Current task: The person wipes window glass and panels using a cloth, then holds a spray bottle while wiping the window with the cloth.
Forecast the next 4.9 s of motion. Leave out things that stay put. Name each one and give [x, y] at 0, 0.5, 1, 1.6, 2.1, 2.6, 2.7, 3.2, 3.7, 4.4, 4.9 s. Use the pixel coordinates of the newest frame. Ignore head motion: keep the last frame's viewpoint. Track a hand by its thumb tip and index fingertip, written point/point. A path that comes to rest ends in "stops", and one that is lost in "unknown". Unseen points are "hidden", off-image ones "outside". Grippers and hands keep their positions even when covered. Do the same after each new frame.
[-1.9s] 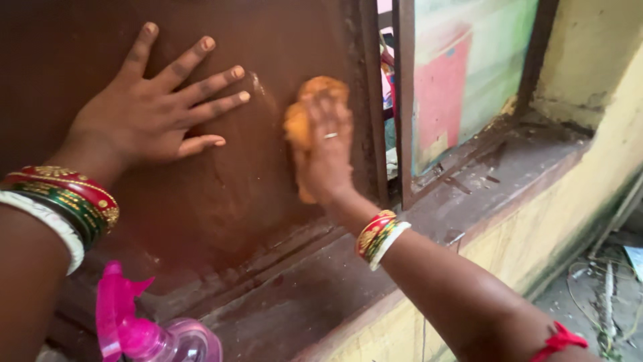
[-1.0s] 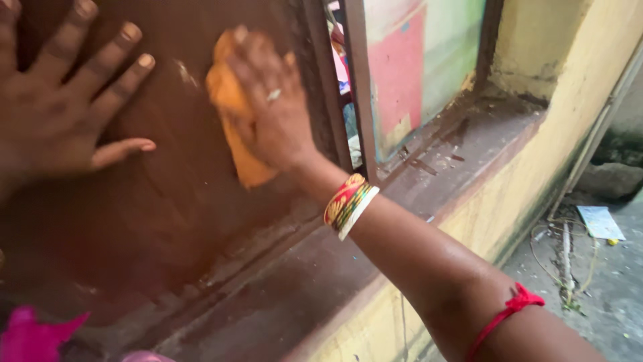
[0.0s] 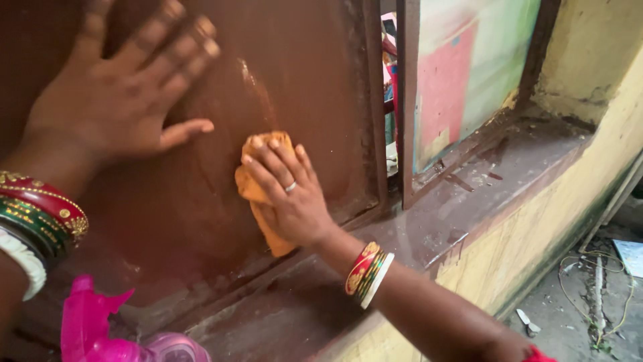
orange cloth: [266, 187] [305, 94] [293, 107] [296, 109] [255, 166] [255, 178] [256, 164] [233, 189] [288, 92] [311, 119] [303, 89]
left hand: [206, 123]/[207, 30] [214, 180]/[254, 116] [207, 182]/[240, 120] [209, 182]/[239, 115] [201, 161]/[220, 74] [203, 162]/[216, 67] [202, 162]/[213, 66] [194, 167]/[204, 61] [213, 161]/[218, 63] [217, 162]/[220, 70] [222, 155]/[228, 67]
right hand: [259, 187]/[256, 144] [293, 90]/[306, 43] [280, 113]/[290, 61] [283, 103]/[299, 49] [244, 166]/[243, 116] [243, 173]/[249, 125] [243, 161]/[247, 110] [219, 197]/[214, 149] [278, 88]/[303, 38] [297, 107]/[325, 66] [285, 76]/[314, 27]

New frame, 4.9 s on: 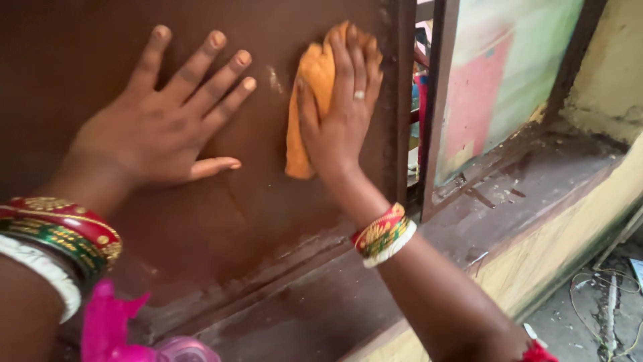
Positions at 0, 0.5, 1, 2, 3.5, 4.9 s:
orange cloth: [320, 99] [245, 192] [257, 214] [281, 156] [343, 139] [263, 162]
left hand: [237, 163]/[247, 77] [220, 137]/[238, 71] [230, 144]/[250, 81] [226, 134]/[248, 76] [201, 138]/[221, 83] [227, 135]/[235, 74]
right hand: [302, 85]/[334, 39] [236, 185]/[250, 137] [241, 217]/[254, 175] [268, 159]/[276, 106] [323, 144]/[349, 96] [256, 184]/[250, 131]

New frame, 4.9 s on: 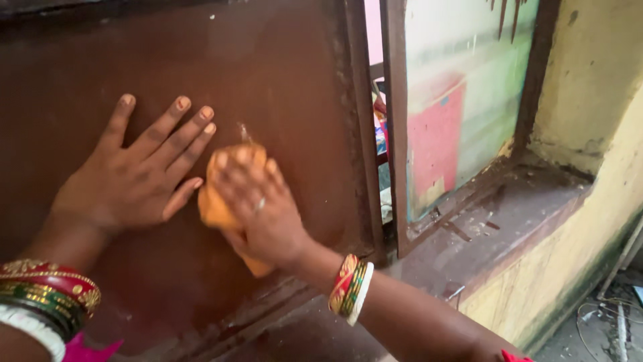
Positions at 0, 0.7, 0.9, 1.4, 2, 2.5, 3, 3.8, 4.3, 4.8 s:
orange cloth: [231, 203] [229, 193] [205, 277] [249, 63] outside outside outside outside outside outside
left hand: [197, 179]/[205, 124] [192, 184]/[204, 127] [181, 185]/[191, 130] [195, 88]/[190, 9] outside outside outside outside outside outside
right hand: [226, 224]/[218, 174] [218, 200]/[225, 150] [199, 280]/[183, 240] [231, 67]/outside outside outside outside outside outside outside

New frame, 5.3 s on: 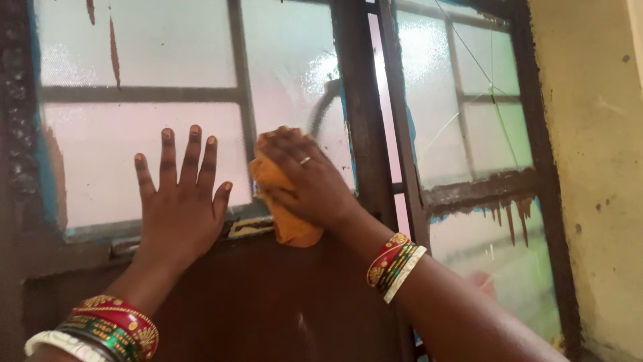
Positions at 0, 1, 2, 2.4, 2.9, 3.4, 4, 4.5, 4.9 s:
orange cloth: [287, 187] [314, 282] outside outside outside outside outside outside outside
left hand: [228, 186]/[211, 139] [287, 279]/[265, 242] outside outside/[280, 341] [284, 356]/[266, 324] outside outside outside outside
right hand: [263, 188]/[262, 140] [302, 288]/[308, 249] outside outside/[317, 325] outside/[308, 338] outside outside outside outside

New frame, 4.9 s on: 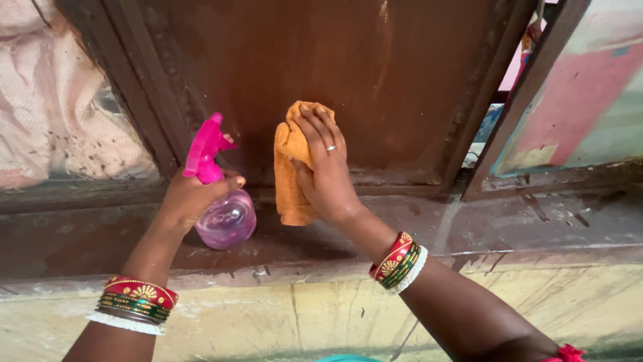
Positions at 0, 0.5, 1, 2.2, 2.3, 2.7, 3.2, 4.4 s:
orange cloth: [298, 161] [333, 133] outside [377, 67] [383, 59] [385, 24] outside outside
pink spray bottle: [219, 188] [264, 154] [355, 31] [315, 163] [303, 161] [282, 169] [259, 165] [231, 165]
left hand: [238, 182]/[222, 137] [275, 150]/[255, 87] [357, 14]/outside [323, 144]/[313, 111] [314, 144]/[308, 126] [294, 153]/[293, 139] [269, 150]/[262, 122] [242, 149]/[236, 117]
right hand: [295, 162]/[296, 117] [330, 133]/[335, 83] outside [380, 73]/[373, 29] [386, 62]/[385, 16] [381, 14]/outside outside outside

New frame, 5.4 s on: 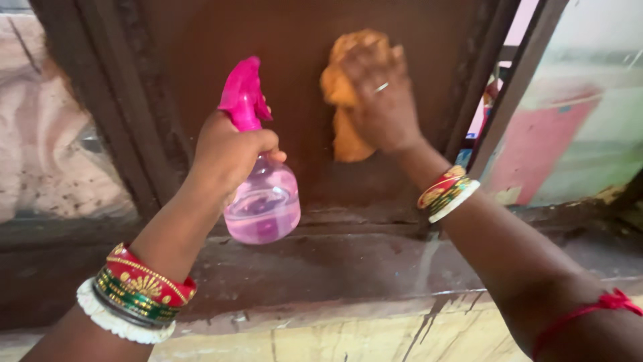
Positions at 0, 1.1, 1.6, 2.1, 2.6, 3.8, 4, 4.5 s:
orange cloth: [354, 93] [419, 101] [252, 135] [415, 110] [552, 57] outside outside outside
pink spray bottle: [257, 161] [238, 171] [214, 176] [364, 170] [431, 160] [574, 196] [606, 194] [610, 223]
left hand: [272, 142]/[265, 118] [256, 155]/[255, 136] [230, 157]/[231, 121] [381, 152]/[379, 135] [451, 146]/[436, 99] [600, 178]/[583, 162] [630, 178]/[607, 154] [625, 205]/[600, 180]
right hand: [346, 105]/[345, 59] [401, 102]/[432, 59] [249, 174]/[239, 135] [400, 133]/[400, 93] [536, 67]/[593, 13] outside outside outside

